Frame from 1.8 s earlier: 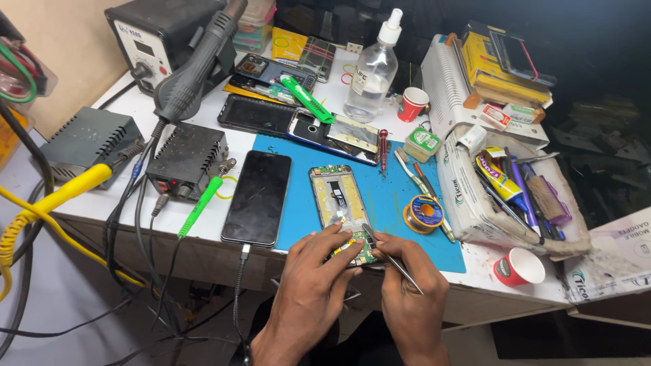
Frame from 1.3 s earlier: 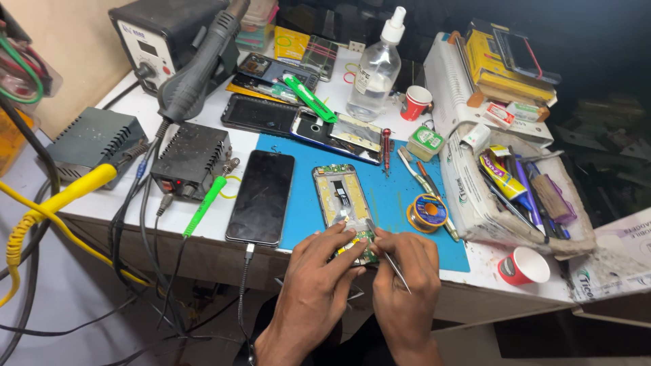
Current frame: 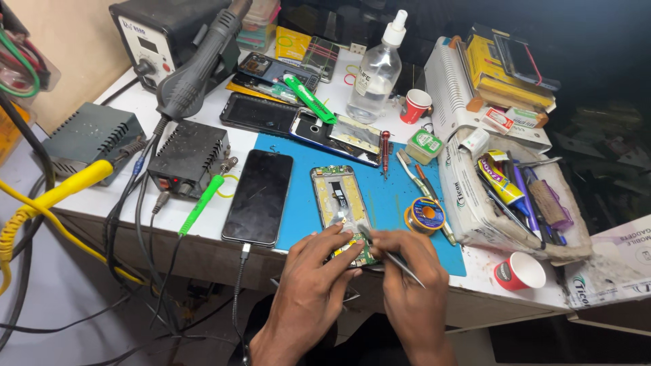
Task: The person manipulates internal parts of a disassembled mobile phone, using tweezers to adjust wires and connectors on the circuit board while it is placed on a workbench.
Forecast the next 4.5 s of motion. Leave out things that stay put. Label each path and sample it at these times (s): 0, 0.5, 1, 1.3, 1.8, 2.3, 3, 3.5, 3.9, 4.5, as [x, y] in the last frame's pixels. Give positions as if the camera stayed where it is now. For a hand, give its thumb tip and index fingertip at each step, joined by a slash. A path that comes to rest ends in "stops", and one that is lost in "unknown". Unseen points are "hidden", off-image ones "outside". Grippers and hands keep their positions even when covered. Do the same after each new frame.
metal tweezers: [393, 257] [385, 253] [388, 250] [389, 251] [388, 254] [390, 251] [390, 250] [391, 247] [388, 247] [393, 244]
right hand: [389, 254]/[383, 245] [382, 251]/[377, 241] [386, 250]/[380, 239] [383, 249]/[382, 240] [380, 248]/[379, 239] [380, 243]/[379, 238] [381, 244]/[379, 236] [385, 244]/[381, 235] stops

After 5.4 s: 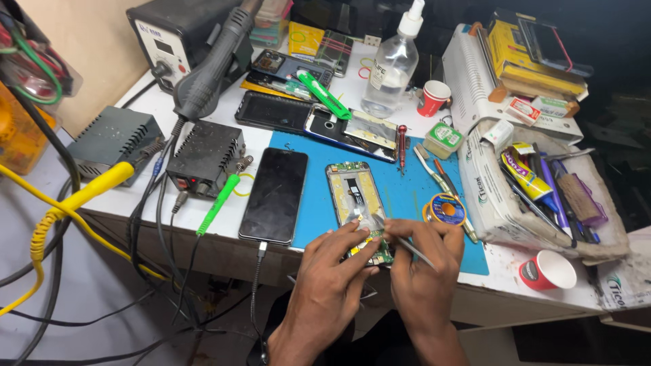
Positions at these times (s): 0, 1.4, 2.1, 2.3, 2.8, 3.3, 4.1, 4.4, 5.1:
metal tweezers: [405, 243] [405, 249] [402, 241] [401, 248] [402, 245] [403, 251] [406, 259] [404, 261] [409, 255]

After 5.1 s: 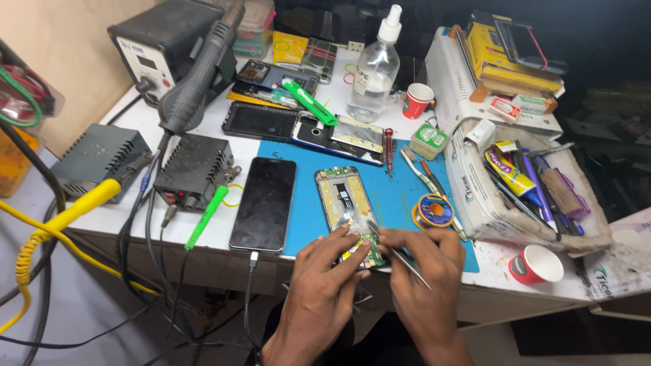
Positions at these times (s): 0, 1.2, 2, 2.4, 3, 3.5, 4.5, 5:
metal tweezers: [400, 256] [396, 245] [396, 249] [390, 239] [392, 236] [396, 248] [404, 248] [389, 238]
right hand: [387, 249]/[385, 240] [389, 240]/[386, 233] [386, 242]/[381, 230] [381, 238]/[378, 227] [382, 231]/[379, 221] [382, 237]/[379, 226] [390, 237]/[387, 227] [379, 231]/[381, 225]

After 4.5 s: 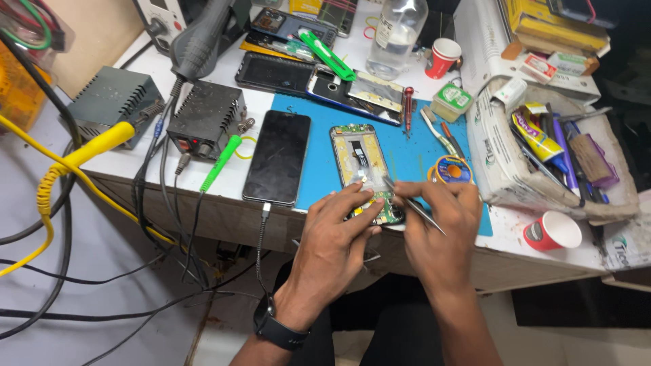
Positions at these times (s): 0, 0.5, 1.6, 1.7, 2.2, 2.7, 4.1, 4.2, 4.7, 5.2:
metal tweezers: [414, 206] [399, 196] [400, 202] [403, 211] [401, 203] stops
right hand: [399, 195]/[398, 185] [389, 189]/[392, 182] [386, 192]/[391, 182] [384, 199]/[391, 189] [386, 196]/[391, 182] [390, 194]/[391, 182] [392, 196]/[393, 184] [388, 191]/[390, 177] [392, 193]/[394, 184] [392, 195]/[395, 186]

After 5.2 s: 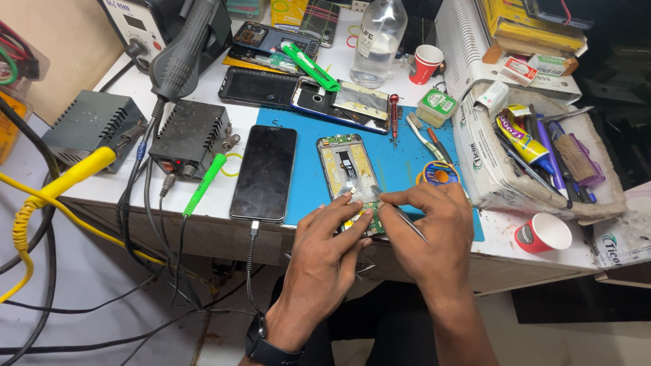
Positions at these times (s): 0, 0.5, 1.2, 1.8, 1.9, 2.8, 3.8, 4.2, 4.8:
right hand: [386, 209]/[389, 200] [387, 209]/[388, 201] [385, 198]/[386, 186] [384, 201]/[386, 190] [382, 201]/[382, 190] [385, 205]/[385, 193] [386, 203]/[388, 190] [385, 199]/[385, 185] [382, 203]/[383, 190]

